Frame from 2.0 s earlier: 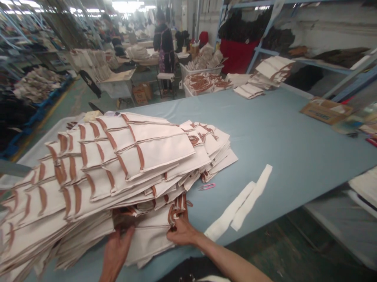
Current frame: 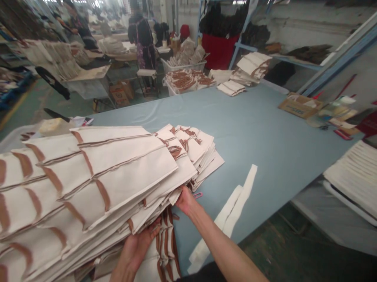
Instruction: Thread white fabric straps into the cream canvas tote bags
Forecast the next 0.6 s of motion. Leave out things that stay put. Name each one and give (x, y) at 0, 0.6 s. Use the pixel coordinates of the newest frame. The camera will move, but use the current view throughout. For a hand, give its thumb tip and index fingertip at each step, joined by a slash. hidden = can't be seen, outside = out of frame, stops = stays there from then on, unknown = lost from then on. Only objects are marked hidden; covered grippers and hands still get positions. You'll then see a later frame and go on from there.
right hand: (171, 179)/(167, 181) (194, 189)/(192, 190)

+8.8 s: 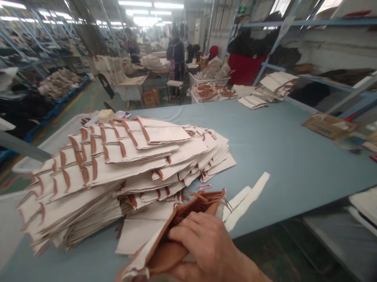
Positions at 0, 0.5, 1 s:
cream canvas tote bag with brown lining: (168, 239) (183, 225) (166, 255)
right hand: (161, 266)/(170, 247) (172, 247)/(178, 253) (178, 259)/(180, 268)

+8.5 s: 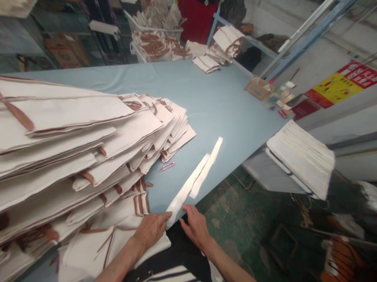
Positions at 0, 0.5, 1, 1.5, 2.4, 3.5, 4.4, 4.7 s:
cream canvas tote bag with brown lining: (109, 251) (109, 251) (109, 251) (109, 251) (119, 231) outside stops
white fabric strap: (188, 186) (188, 187) (188, 186) (198, 183) (211, 139) (128, 252) (121, 279) (126, 277)
left hand: (166, 226)/(168, 217) (165, 226)/(167, 216) (165, 226)/(166, 218) (160, 224)/(169, 214) (155, 213)/(160, 204) outside/(111, 281) outside outside
right hand: (181, 218)/(181, 209) (177, 225)/(174, 215) (172, 216)/(172, 213) (195, 186)/(191, 189) (213, 133)/(211, 140) (109, 271)/(125, 277) outside outside

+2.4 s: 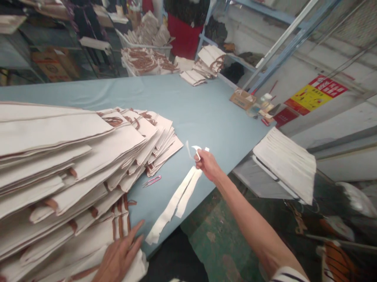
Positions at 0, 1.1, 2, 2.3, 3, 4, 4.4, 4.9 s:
cream canvas tote bag with brown lining: (91, 265) outside stops
white fabric strap: (196, 152) outside outside outside (136, 227) (135, 228) (106, 259) outside
left hand: (137, 238)/(144, 225) outside outside outside (97, 263)/(125, 241) outside outside outside
right hand: (196, 147)/(195, 153) outside outside outside (26, 202)/(23, 250) (129, 154)/(129, 171) (139, 180)/(144, 181) outside/(76, 280)

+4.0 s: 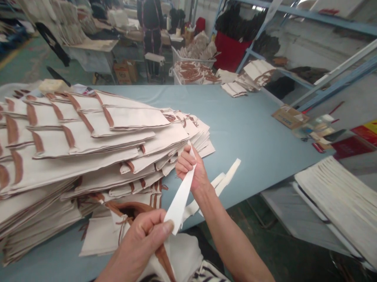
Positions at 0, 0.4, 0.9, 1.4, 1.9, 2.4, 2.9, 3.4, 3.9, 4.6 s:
cream canvas tote bag with brown lining: (168, 251) (168, 251) (168, 251) (168, 251) (168, 251) (121, 217) (138, 224) (134, 218) (136, 217) (133, 214)
white fabric strap: (181, 197) (167, 207) (161, 224) (165, 224) (161, 221) (201, 214) (205, 216) (159, 210) (158, 203) (156, 201)
left hand: (174, 219)/(167, 239) (171, 218)/(156, 244) (152, 234)/(145, 248) (145, 235)/(148, 239) (133, 192)/(128, 206) (84, 197)/(117, 212) (134, 212)/(134, 230) (140, 198)/(128, 229) (140, 196)/(132, 224) (134, 196)/(130, 222)
right hand: (188, 140)/(186, 153) (196, 160)/(193, 164) (148, 203)/(151, 211) (150, 232)/(159, 231) (152, 218)/(159, 225) (151, 225)/(155, 238) (159, 224)/(162, 237) (148, 204)/(148, 215) (150, 195)/(151, 204) (147, 191)/(148, 200)

